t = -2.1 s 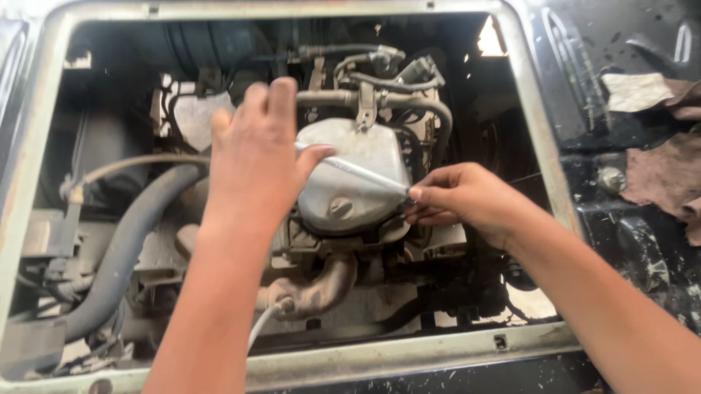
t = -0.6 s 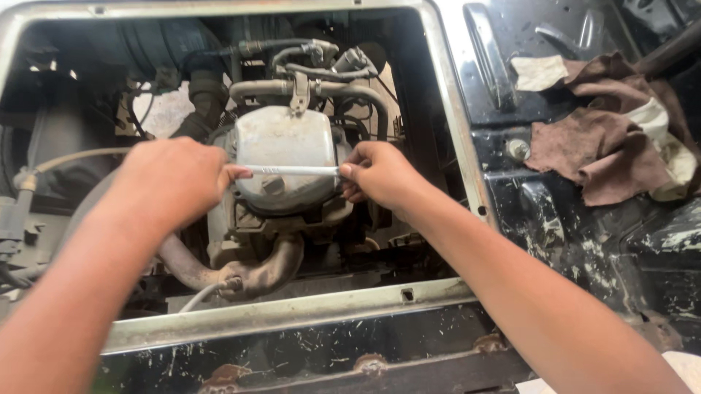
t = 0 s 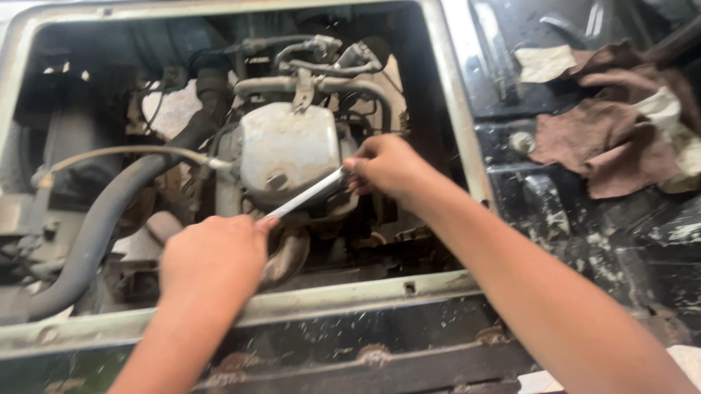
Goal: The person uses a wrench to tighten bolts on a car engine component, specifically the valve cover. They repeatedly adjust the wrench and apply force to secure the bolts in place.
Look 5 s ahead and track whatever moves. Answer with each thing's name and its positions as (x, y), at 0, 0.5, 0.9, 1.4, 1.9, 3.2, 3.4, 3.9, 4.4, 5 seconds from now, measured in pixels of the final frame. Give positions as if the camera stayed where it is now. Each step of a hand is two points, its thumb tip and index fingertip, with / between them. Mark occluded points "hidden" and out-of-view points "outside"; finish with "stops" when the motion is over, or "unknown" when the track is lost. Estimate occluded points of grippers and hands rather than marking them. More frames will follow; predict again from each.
silver offset ring wrench: (283, 210) (305, 220) (338, 227) (385, 221) (407, 211) (404, 194) (407, 195) (412, 189) (419, 194) (422, 182)
left hand: (271, 221)/(243, 249) (300, 233)/(283, 270) (349, 242)/(334, 264) (417, 242)/(391, 246) (440, 233)/(412, 233) (349, 172)/(346, 160) (346, 174)/(350, 163) (347, 177)/(352, 165) (354, 179)/(362, 173) (368, 176)/(366, 167)
right hand: (346, 161)/(349, 168) (344, 158)/(348, 168) (344, 155)/(347, 165) (337, 157)/(339, 166) (345, 158)/(343, 167) (351, 163)/(354, 174) (356, 165)/(362, 171) (369, 188)/(371, 186) (390, 192)/(377, 179) (430, 192)/(430, 190)

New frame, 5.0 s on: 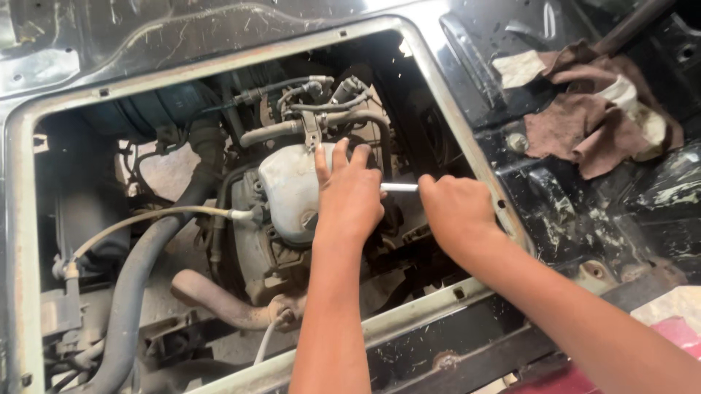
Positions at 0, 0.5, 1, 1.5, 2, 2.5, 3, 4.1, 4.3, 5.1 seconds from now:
silver offset ring wrench: (427, 189) (419, 176) (424, 177) (418, 165) (413, 168) (418, 169) (411, 166) (420, 156) (414, 193) (545, 84)
left hand: (379, 195)/(376, 187) (372, 190)/(375, 183) (378, 189)/(376, 178) (378, 185)/(379, 176) (376, 191)/(374, 177) (379, 193)/(378, 182) (373, 187)/(370, 183) (383, 142)/(383, 131) (363, 128)/(360, 134) (375, 173)/(376, 157)
right hand: (436, 196)/(436, 195) (425, 182)/(425, 182) (421, 177)/(422, 182) (424, 169)/(423, 169) (421, 176)/(418, 172) (418, 174)/(418, 173) (410, 173)/(407, 172) (398, 152)/(398, 143) (393, 175)/(376, 177) (534, 90)/(526, 80)

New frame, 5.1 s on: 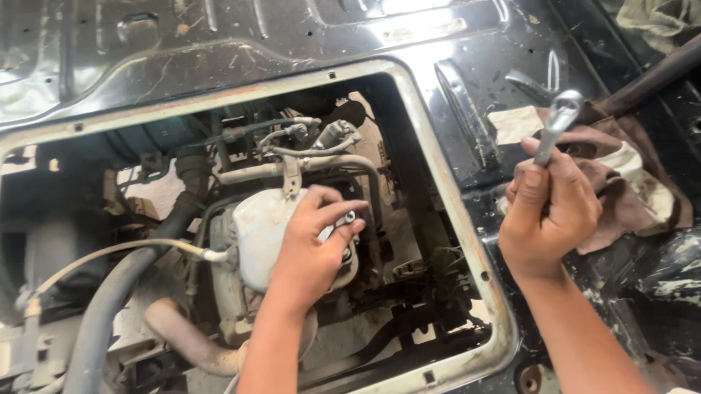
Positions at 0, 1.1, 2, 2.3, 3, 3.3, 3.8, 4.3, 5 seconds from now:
silver offset ring wrench: (543, 153) (495, 178) (410, 260) (421, 253) (386, 179) (457, 182) (476, 169) (469, 162) (465, 163)
small metal socket bit: (338, 224) hidden (345, 242) hidden hidden hidden hidden hidden hidden
left hand: (357, 228)/(360, 210) (342, 247)/(348, 241) (344, 252)/(342, 241) (339, 247)/(341, 238) (343, 240)/(343, 223) (358, 240)/(353, 225) (357, 231)/(348, 219) (346, 244)/(343, 237) (358, 249)/(349, 221)
right hand: (531, 159)/(524, 145) (486, 178)/(488, 157) (378, 247)/(397, 269) (377, 244)/(397, 254) (363, 214)/(384, 186) (400, 200)/(434, 195) (452, 152)/(460, 156) (445, 142)/(446, 152) (441, 145)/(448, 152)

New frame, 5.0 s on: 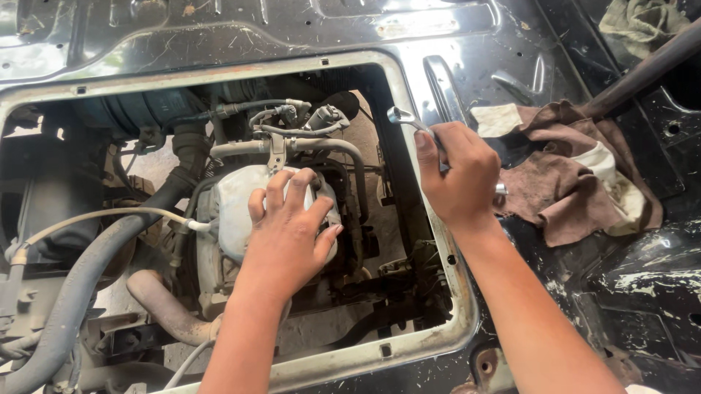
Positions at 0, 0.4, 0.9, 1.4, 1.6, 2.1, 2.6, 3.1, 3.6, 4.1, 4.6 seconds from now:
silver offset ring wrench: (445, 153) (400, 177) (269, 142) (248, 209) (260, 214) (248, 217) (251, 220) (247, 228) (276, 282) (387, 277) (379, 274)
left hand: (337, 232)/(331, 203) (354, 206)/(348, 166) (259, 156)/(268, 158) (273, 201)/(252, 202) (286, 208)/(262, 207) (276, 214)/(247, 215) (279, 219)/(255, 212) (234, 236)/(230, 225) (270, 308)/(263, 303) (438, 335)/(433, 328) (374, 265)/(362, 278)
right hand: (420, 133)/(430, 143) (382, 160)/(379, 162) (359, 154)/(357, 160) (347, 219)/(340, 204) (349, 227)/(346, 210) (342, 229)/(336, 213) (323, 227)/(335, 222) (321, 218)/(333, 227) (324, 212)/(333, 218) (325, 212)/(321, 218) (324, 216)/(321, 216)

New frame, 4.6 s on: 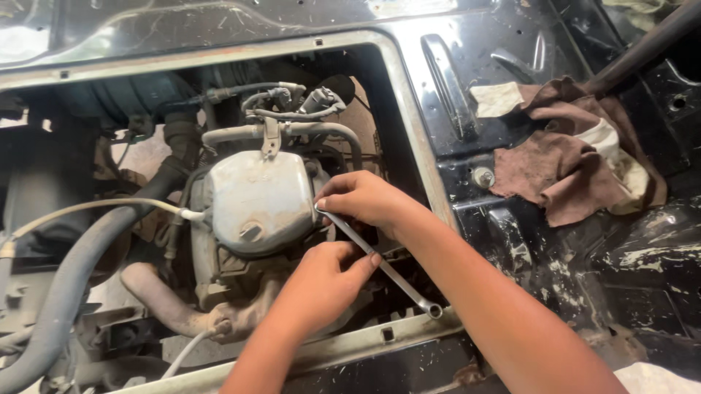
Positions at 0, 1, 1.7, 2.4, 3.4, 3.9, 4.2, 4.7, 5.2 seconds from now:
silver offset ring wrench: (378, 260) (367, 276) (348, 273) (249, 214) (254, 188) (257, 191) (273, 258) (383, 259) (381, 252)
left hand: (373, 251)/(361, 265) (353, 248)/(368, 244) (365, 293)/(356, 269) (197, 215)/(210, 224) (198, 168)/(199, 176) (195, 173)/(194, 187) (245, 281)/(224, 306) (437, 299)/(415, 317) (428, 303)/(418, 317)
right hand: (320, 203)/(318, 204) (325, 203)/(323, 208) (319, 196)/(319, 205) (324, 186)/(322, 193) (336, 188)/(335, 194) (332, 183)/(333, 190) (326, 188)/(327, 193) (313, 190)/(313, 198) (314, 187)/(318, 198)

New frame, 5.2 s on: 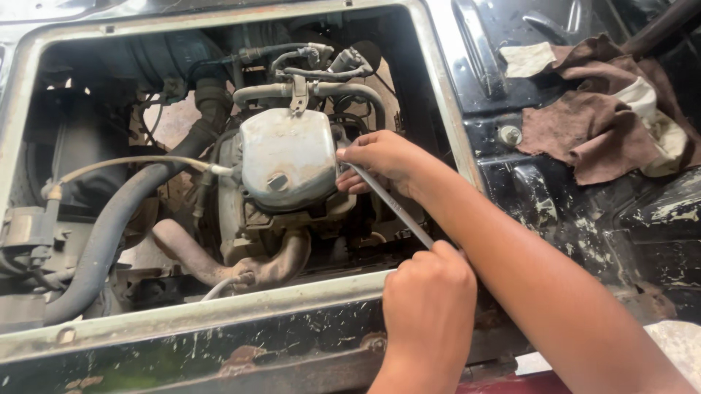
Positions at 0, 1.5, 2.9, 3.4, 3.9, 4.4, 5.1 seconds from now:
silver offset ring wrench: (403, 216) (418, 224) (300, 210) (201, 137) (187, 123) (194, 124) (203, 129)
left hand: (449, 264)/(439, 276) (227, 133)/(230, 141) (301, 215)/(317, 222) (192, 161)/(218, 159) (178, 144)/(199, 138) (184, 142)/(205, 138) (200, 138)/(216, 138)
right hand: (339, 152)/(341, 164) (360, 153)/(362, 167) (377, 130)/(371, 125) (370, 157)/(374, 153) (351, 174)/(359, 167) (351, 172)/(363, 163) (358, 177)/(376, 176)

